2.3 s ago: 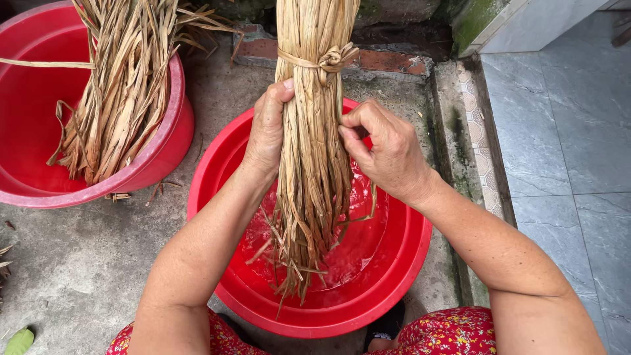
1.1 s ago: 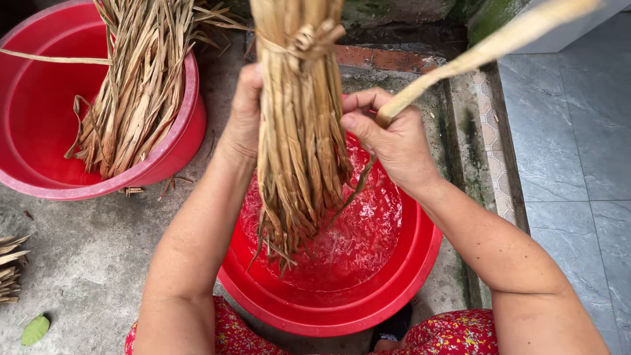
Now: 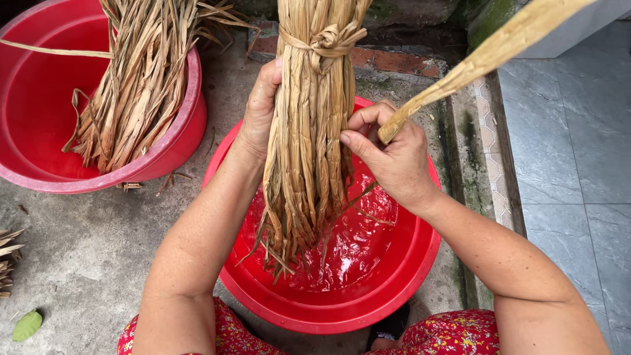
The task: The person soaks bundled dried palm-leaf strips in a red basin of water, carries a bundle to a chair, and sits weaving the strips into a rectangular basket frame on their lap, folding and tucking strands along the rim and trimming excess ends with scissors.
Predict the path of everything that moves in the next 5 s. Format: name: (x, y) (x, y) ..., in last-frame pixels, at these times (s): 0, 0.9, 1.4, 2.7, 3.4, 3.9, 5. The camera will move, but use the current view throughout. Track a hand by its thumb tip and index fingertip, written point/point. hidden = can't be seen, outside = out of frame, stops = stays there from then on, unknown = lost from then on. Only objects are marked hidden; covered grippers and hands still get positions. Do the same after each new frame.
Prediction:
tied bundle of dried palm-leaf strips: (314, 108) (185, 83) (122, 103) (70, 80) outside outside outside
long wide dried palm-leaf strip: (396, 123) (380, 143) (522, 15) outside hidden hidden outside
long narrow dried palm-leaf strip: (347, 148) (351, 135) (502, 17) outside hidden hidden outside
left hand: (279, 60)/(315, 60) (52, 7)/outside (31, 17)/outside unknown
right hand: (346, 136)/(355, 132) (371, 158)/(366, 158) (490, 26)/(463, 49) outside unknown

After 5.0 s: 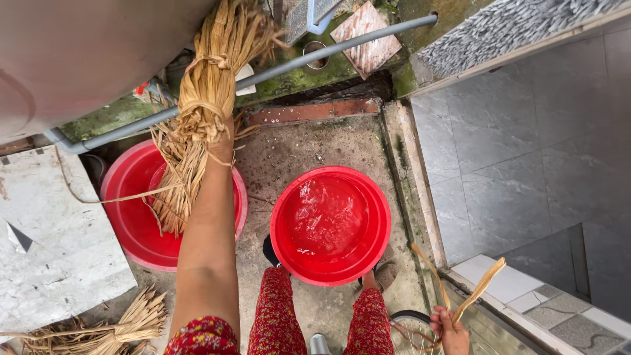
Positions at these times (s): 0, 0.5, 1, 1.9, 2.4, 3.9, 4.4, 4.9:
tied bundle of dried palm-leaf strips: (215, 79) (225, 83) (228, 59) (221, 58) (221, 58) hidden hidden hidden
long wide dried palm-leaf strip: (461, 310) (453, 313) (446, 313) (516, 293) (623, 310) outside outside outside
long narrow dried palm-leaf strip: (442, 291) (437, 290) (430, 292) (491, 268) (584, 283) outside outside outside
left hand: (228, 85)/(216, 68) (224, 137)/(174, 124) (244, 104)/(230, 93) (329, 218)/(310, 191) (571, 282)/(556, 262) outside outside outside
right hand: (441, 299)/(432, 296) (436, 303)/(427, 299) (429, 305)/(420, 301) (501, 287)/(492, 275) (610, 314)/(593, 299) outside outside outside

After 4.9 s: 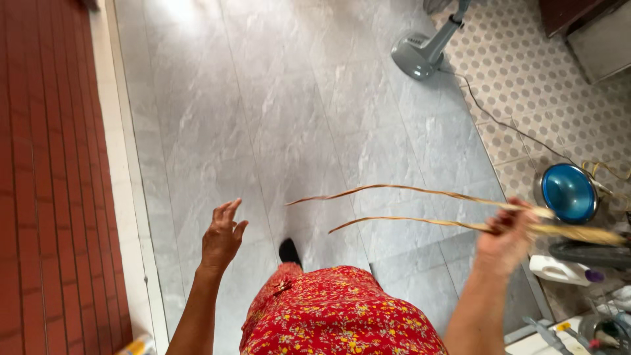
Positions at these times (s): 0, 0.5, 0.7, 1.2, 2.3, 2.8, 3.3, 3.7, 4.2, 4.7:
long wide dried palm-leaf strip: (493, 229) (470, 115) (387, 87) (349, 31) outside outside outside outside hidden hidden
long narrow dried palm-leaf strip: (419, 190) (444, 126) (375, 100) hidden hidden hidden hidden hidden hidden hidden
left hand: (246, 219)/(240, 199) (292, 143)/(294, 133) (287, 112)/(292, 106) (287, 38)/(286, 44) outside outside outside outside outside outside
right hand: (532, 210)/(525, 206) (447, 111)/(441, 115) (377, 98)/(375, 102) (347, 40)/(351, 45) outside outside outside outside outside outside

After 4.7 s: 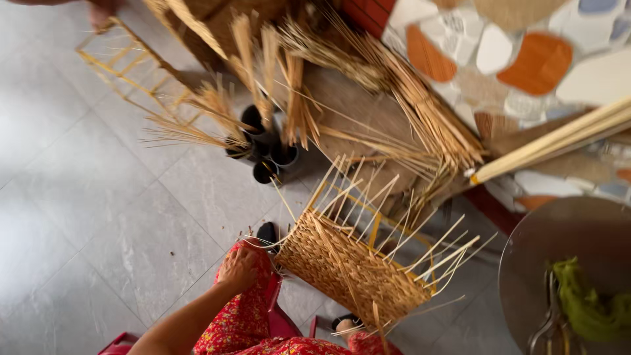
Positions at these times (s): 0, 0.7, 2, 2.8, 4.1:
long wide dried palm-leaf strip: hidden hidden (426, 341) outside outside
partly woven rectangular basket with yellow frame: (355, 268) (355, 268) (358, 287) (342, 326) (344, 327)
left hand: (255, 269)/(255, 252) (267, 253)/(270, 244) (305, 263)/(312, 247) (291, 307)/(282, 290) (300, 346)/(314, 342)
right hand: (384, 332)/(386, 327) (379, 338)/(385, 335) (417, 329)/(414, 318) outside (336, 354)/(333, 350)

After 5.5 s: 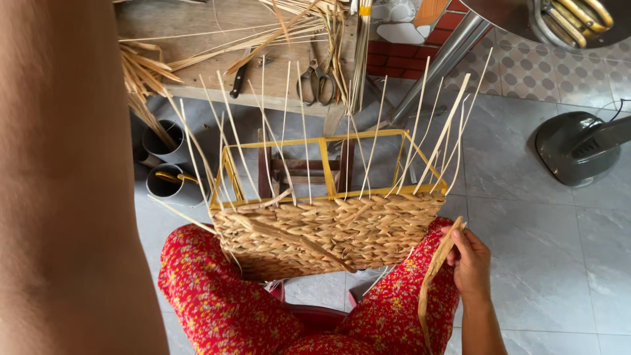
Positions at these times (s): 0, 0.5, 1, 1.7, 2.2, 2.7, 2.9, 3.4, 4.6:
long wide dried palm-leaf strip: (432, 274) (434, 269) (501, 293) (328, 252) (328, 242) (321, 239) (318, 239) (318, 240) (349, 256)
right hand: (457, 233)/(447, 231) (455, 229)/(446, 229) (517, 225)/(507, 222) (252, 219)/(252, 213) (249, 214)/(247, 211) (240, 219)/(237, 209) (234, 218)/(233, 209) (251, 236)/(259, 225) (247, 211)/(246, 195)

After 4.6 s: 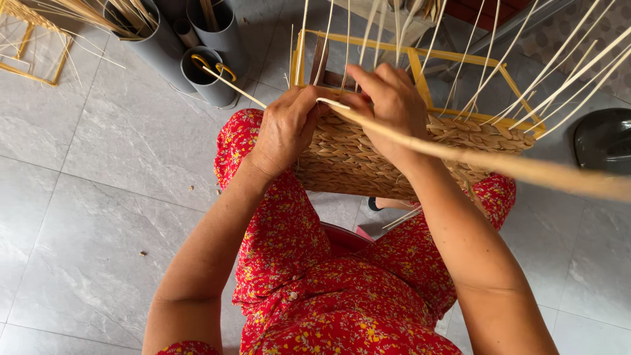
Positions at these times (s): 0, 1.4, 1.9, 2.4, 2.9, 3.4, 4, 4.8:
long wide dried palm-leaf strip: (454, 168) (374, 177) (366, 129) (403, 97) (434, 129) (442, 117) (450, 165) (437, 153)
left hand: (325, 106)/(324, 96) (337, 98)/(328, 79) (342, 92)/(336, 87) (354, 110)/(350, 96) (345, 110)/(349, 96) (352, 111)/(354, 102) (357, 107)/(359, 99) (349, 110)/(343, 91)
right hand: (344, 99)/(347, 80) (415, 125)/(434, 111) (355, 134)/(372, 122) (405, 93)/(405, 96) (387, 106)/(387, 78) (375, 80)/(370, 76) (385, 146)/(382, 138) (375, 115)/(392, 113)

